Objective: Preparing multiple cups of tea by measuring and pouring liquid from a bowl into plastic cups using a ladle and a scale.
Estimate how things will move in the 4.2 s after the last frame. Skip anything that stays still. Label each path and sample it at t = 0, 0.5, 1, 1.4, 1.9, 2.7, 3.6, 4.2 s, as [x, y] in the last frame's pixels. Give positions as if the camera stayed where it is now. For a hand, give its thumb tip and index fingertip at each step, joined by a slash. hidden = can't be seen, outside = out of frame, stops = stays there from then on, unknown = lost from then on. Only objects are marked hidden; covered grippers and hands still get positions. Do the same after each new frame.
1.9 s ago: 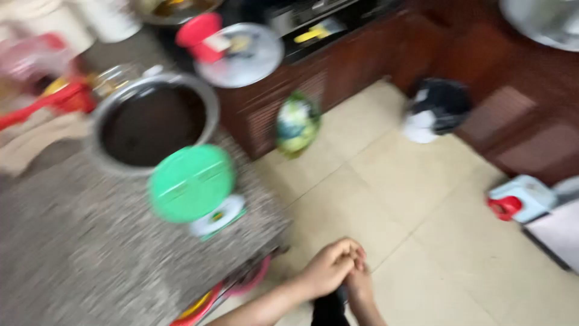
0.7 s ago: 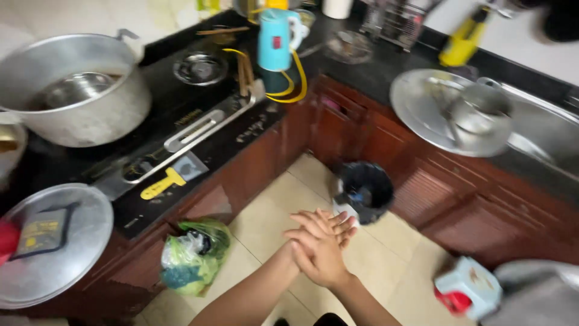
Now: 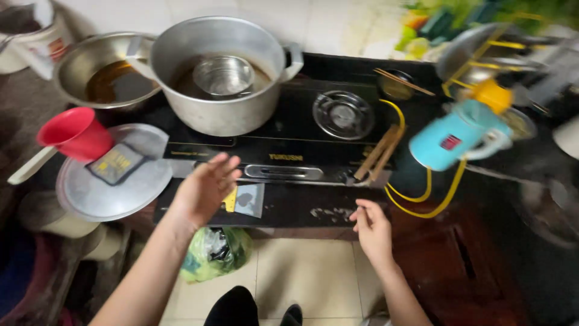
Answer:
red plastic ladle with white handle: [74, 136] [74, 136] [77, 152] [10, 141] outside outside [66, 117] [72, 160]
large aluminium pot lid: [115, 172] [115, 172] [115, 172] [115, 172] [115, 172] [121, 164] [243, 62] [256, 70]
grey and yellow pot holder: [116, 163] [116, 163] [116, 163] [116, 163] [150, 157] [112, 157] [237, 44] [249, 52]
left hand: [213, 163]/[225, 154] [110, 154]/[106, 150] [66, 186]/[49, 200] [19, 189]/[10, 203] outside outside [29, 186]/[28, 190] [53, 233]/[48, 237]
right hand: [361, 211]/[357, 203] [301, 122]/[295, 117] [224, 125]/[215, 124] [197, 166]/[191, 166] [163, 159]/[145, 149] [131, 156]/[113, 149] [246, 52]/[242, 37] [258, 60]/[253, 42]

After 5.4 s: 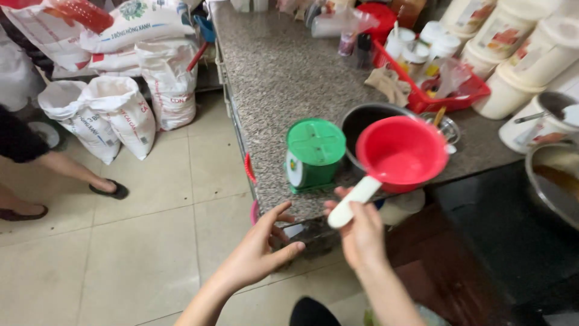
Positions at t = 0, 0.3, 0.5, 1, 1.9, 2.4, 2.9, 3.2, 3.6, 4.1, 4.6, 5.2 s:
red plastic ladle with white handle: [401, 155] [423, 135] [418, 133] [388, 121] [374, 131] [366, 119] [359, 118] [349, 120] [340, 119] [335, 115] [333, 112] [331, 112]
green kitchen scale: [314, 155] [314, 155] [314, 155] [314, 154] [321, 101] [337, 94] [342, 95] [343, 96] [339, 96] stops
large metal bowl of dark tea: [375, 131] [375, 131] [375, 131] [375, 131] [375, 131] [382, 124] [376, 133] [370, 140] [362, 144] [361, 153] stops
left hand: [299, 248]/[290, 204] [273, 217]/[267, 184] [288, 205]/[274, 158] [307, 180]/[301, 142] [316, 124]/[313, 103] [334, 116]/[329, 97] [340, 116]/[329, 94] [341, 116]/[330, 96] [337, 118]/[325, 96] [334, 121]/[327, 97] [333, 120]/[329, 98] [309, 118]/[314, 90]
right hand: [351, 205]/[351, 191] [363, 174]/[374, 167] [356, 167]/[374, 163] [343, 166]/[356, 162] [359, 163]/[376, 170] [355, 148]/[355, 156] [345, 150]/[346, 156] [334, 154]/[334, 158] [324, 153]/[324, 157] [319, 150]/[319, 153] [318, 145]/[318, 149] [318, 144]/[318, 149]

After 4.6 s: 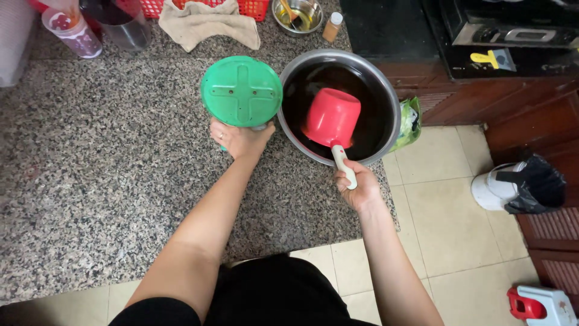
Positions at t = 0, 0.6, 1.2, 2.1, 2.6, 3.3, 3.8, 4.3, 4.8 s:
red plastic ladle with white handle: [332, 119] [332, 121] [333, 117] [355, 124] [350, 130] stops
stack of clear plastic cups: hidden hidden hidden hidden hidden outside outside outside [1, 101]
left hand: [274, 123]/[217, 112] [263, 157]/[211, 130] [187, 228]/[152, 208] [203, 251]/[170, 231] [224, 258]/[191, 237] [149, 238]/[116, 232] outside outside outside
right hand: [345, 159]/[343, 160] [342, 159]/[341, 161] [354, 155]/[358, 153] [360, 189]/[349, 178] [355, 200]/[331, 194] [242, 219]/[231, 219] [121, 186]/[111, 189] [61, 192]/[59, 186] [167, 208]/[168, 202]

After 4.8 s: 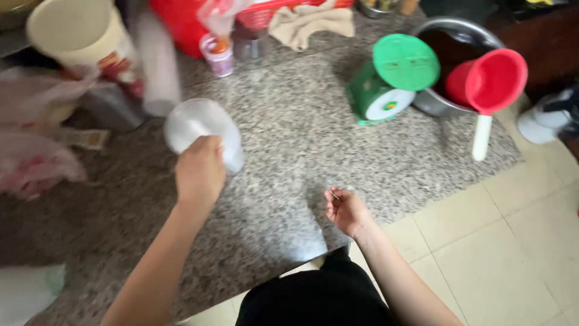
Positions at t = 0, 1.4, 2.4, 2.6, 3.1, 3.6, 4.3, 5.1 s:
red plastic ladle with white handle: [489, 82] [489, 82] [489, 82] [489, 82] [489, 82] [489, 82] [489, 82] [473, 80]
stack of clear plastic cups: [204, 134] [318, 101] [322, 98] [325, 100] [319, 105] [316, 110] [313, 112] [300, 109]
clear plastic cup: hidden hidden hidden hidden hidden hidden outside [483, 23]
left hand: [221, 151]/[220, 143] [339, 97]/[347, 82] [378, 103]/[379, 92] [378, 108]/[380, 95] [375, 110]/[377, 105] [378, 112]/[380, 106] [405, 37]/[423, 23] [465, 42]/[477, 27]
right hand: [336, 194]/[334, 189] [431, 151]/[426, 147] [352, 128]/[382, 83] [359, 118]/[386, 73] [349, 125]/[374, 81] [342, 130]/[373, 83] [348, 124]/[379, 78] [483, 132]/[474, 133]

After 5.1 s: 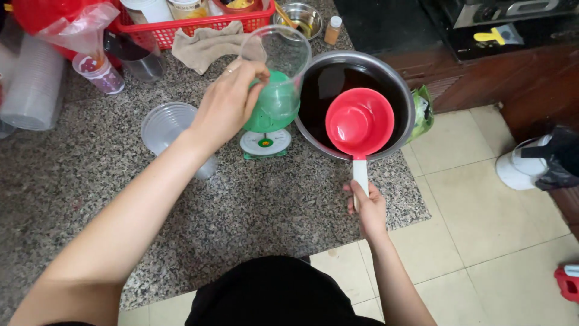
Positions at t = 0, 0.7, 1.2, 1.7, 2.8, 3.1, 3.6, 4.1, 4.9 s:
red plastic ladle with white handle: [359, 123] [367, 87] [344, 107] [361, 84] [340, 4] [342, 5] [338, 23] [339, 29] [336, 17]
clear plastic cup: [275, 68] [274, 73] [268, 74] [264, 69] [262, 66] [263, 69] [261, 70] stops
left hand: [261, 87]/[262, 73] [235, 62]/[230, 61] [240, 62]/[244, 77] [244, 59]/[242, 67] [242, 55]/[252, 70] [243, 57]/[255, 70] [236, 54]/[241, 70] [237, 58]/[244, 73] [239, 62]/[246, 75]
right hand: [356, 184]/[351, 183] [376, 145]/[381, 126] [362, 147]/[365, 141] [388, 120]/[385, 126] [390, 72]/[385, 60] [391, 70]/[389, 51] [385, 69]/[381, 46] [386, 68]/[384, 44] [380, 74]/[380, 45]

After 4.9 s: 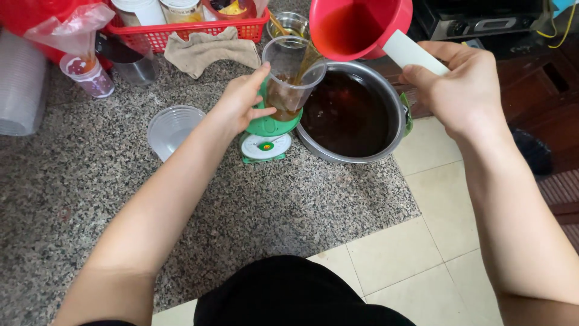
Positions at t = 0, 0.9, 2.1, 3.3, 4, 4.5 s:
red plastic ladle with white handle: [359, 25] [353, 36] [384, 66] [371, 79] stops
clear plastic cup: [292, 75] [293, 74] [294, 77] [10, 144] [16, 130] [16, 130]
left hand: [267, 64]/[266, 78] [267, 64]/[265, 78] [273, 65]/[264, 62] [1, 157]/outside [73, 105]/[92, 114] [161, 117]/[165, 117]
right hand: [412, 72]/[410, 48] [405, 73]/[404, 45] [429, 110]/[419, 108] [404, 109]/[395, 103] [401, 113]/[398, 106] [390, 113]/[389, 115]

